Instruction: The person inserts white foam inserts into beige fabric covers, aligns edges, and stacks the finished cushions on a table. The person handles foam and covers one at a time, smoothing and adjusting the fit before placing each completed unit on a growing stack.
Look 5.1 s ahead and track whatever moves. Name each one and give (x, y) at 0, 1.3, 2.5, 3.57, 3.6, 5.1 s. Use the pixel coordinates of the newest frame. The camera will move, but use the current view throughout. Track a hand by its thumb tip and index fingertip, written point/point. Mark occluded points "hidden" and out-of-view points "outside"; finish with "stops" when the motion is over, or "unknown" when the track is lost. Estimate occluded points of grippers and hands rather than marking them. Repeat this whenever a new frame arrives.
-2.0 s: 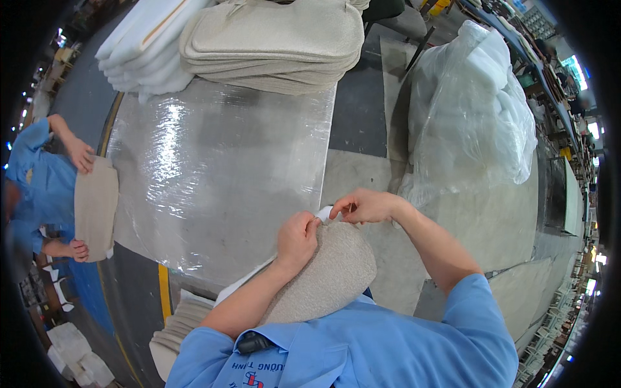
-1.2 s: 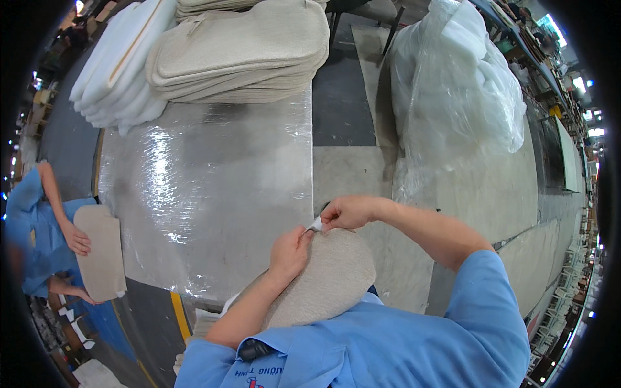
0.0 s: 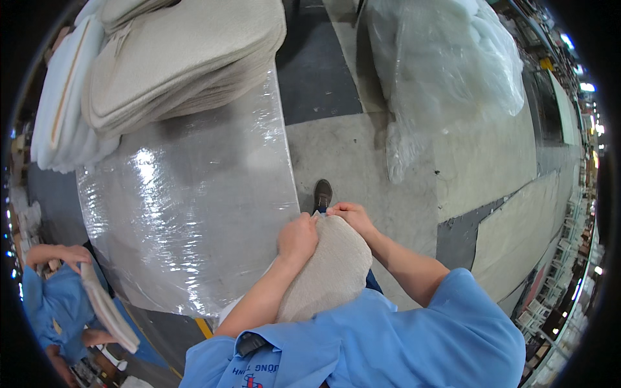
beige fabric cushion cover with white foam insert: (321, 275) (305, 278) (301, 283) (278, 305) (283, 302) (308, 294)
left hand: (314, 218)/(306, 227) (307, 220)/(298, 230) (215, 309)/(218, 309) (283, 327)/(250, 296) (288, 325)/(258, 292) (342, 243)/(334, 236)
right hand: (327, 210)/(328, 216) (308, 217)/(300, 225) (324, 220)/(325, 216) (301, 261)/(297, 246) (308, 258)/(303, 248) (337, 246)/(332, 248)

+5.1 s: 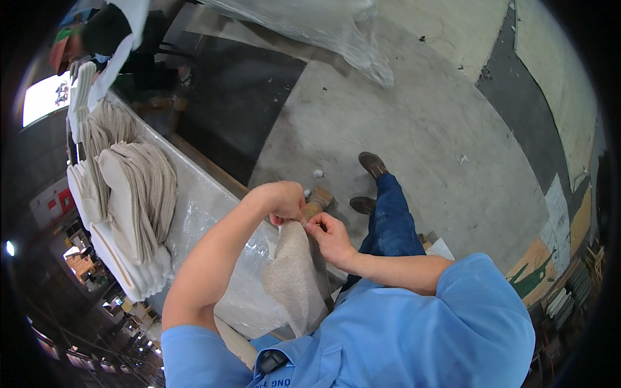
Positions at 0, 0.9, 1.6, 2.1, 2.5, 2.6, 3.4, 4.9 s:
beige fabric cushion cover with white foam insert: (296, 281) (316, 264) (319, 258) (322, 254) (309, 261) (307, 262) (326, 260) (313, 269)
left hand: (301, 221)/(293, 220) (296, 208)/(296, 211) (294, 199)/(295, 205) (291, 190)/(295, 197) (297, 195)/(298, 206) (299, 196)/(302, 208) (306, 196)/(310, 203) (279, 306)/(285, 304)
right hand: (306, 224)/(307, 227) (314, 187)/(314, 195) (306, 190)/(310, 192) (302, 196)/(305, 195) (302, 194)/(305, 195) (301, 195)/(304, 195) (312, 197)/(310, 196) (303, 176)/(313, 186)

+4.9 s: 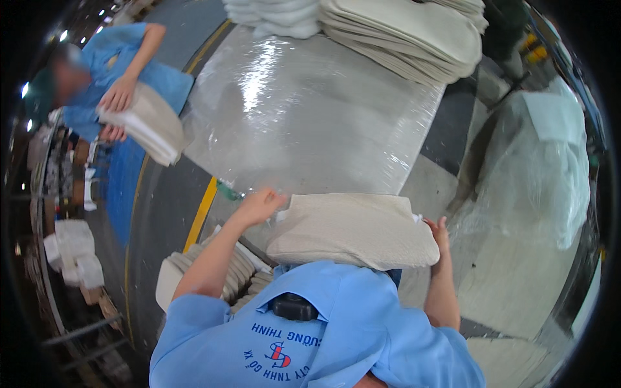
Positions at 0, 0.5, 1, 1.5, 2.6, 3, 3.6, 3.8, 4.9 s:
beige fabric cushion cover with white foam insert: (351, 231) (345, 179) (360, 197) (361, 251) (354, 271) (356, 270) (366, 270) (369, 270) (363, 270)
left hand: (290, 197)/(284, 200) (285, 204)/(286, 182) (345, 225)/(345, 174) (368, 253)/(372, 240) (390, 231)/(386, 229) (392, 233)/(390, 224) (396, 232)/(391, 229) (397, 234)/(393, 232) (401, 256)/(389, 252)
right hand: (436, 214)/(418, 216) (407, 232)/(420, 205) (415, 205)/(413, 192) (397, 243)/(394, 236) (379, 244)/(375, 240) (389, 246)/(385, 244) (407, 246)/(403, 243) (404, 248)/(402, 246) (404, 260)/(401, 265)

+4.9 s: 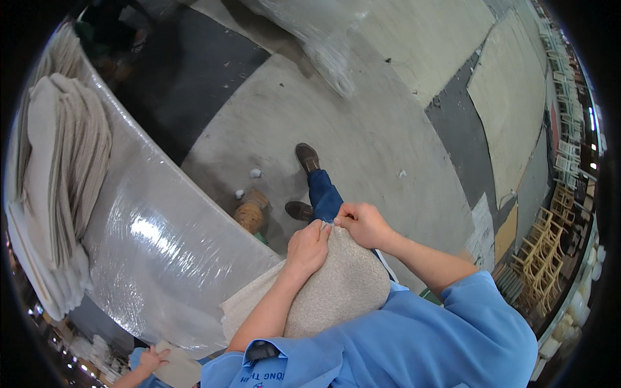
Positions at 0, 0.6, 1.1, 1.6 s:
beige fabric cushion cover with white foam insert: (325, 288) (322, 288) (308, 284) (299, 284)
left hand: (328, 226)/(319, 236) (325, 226)/(323, 239) (310, 221)/(316, 235) (298, 220)/(307, 232)
right hand: (336, 220)/(341, 223) (328, 226)/(328, 231) (310, 226)/(309, 230) (338, 179)/(315, 173)

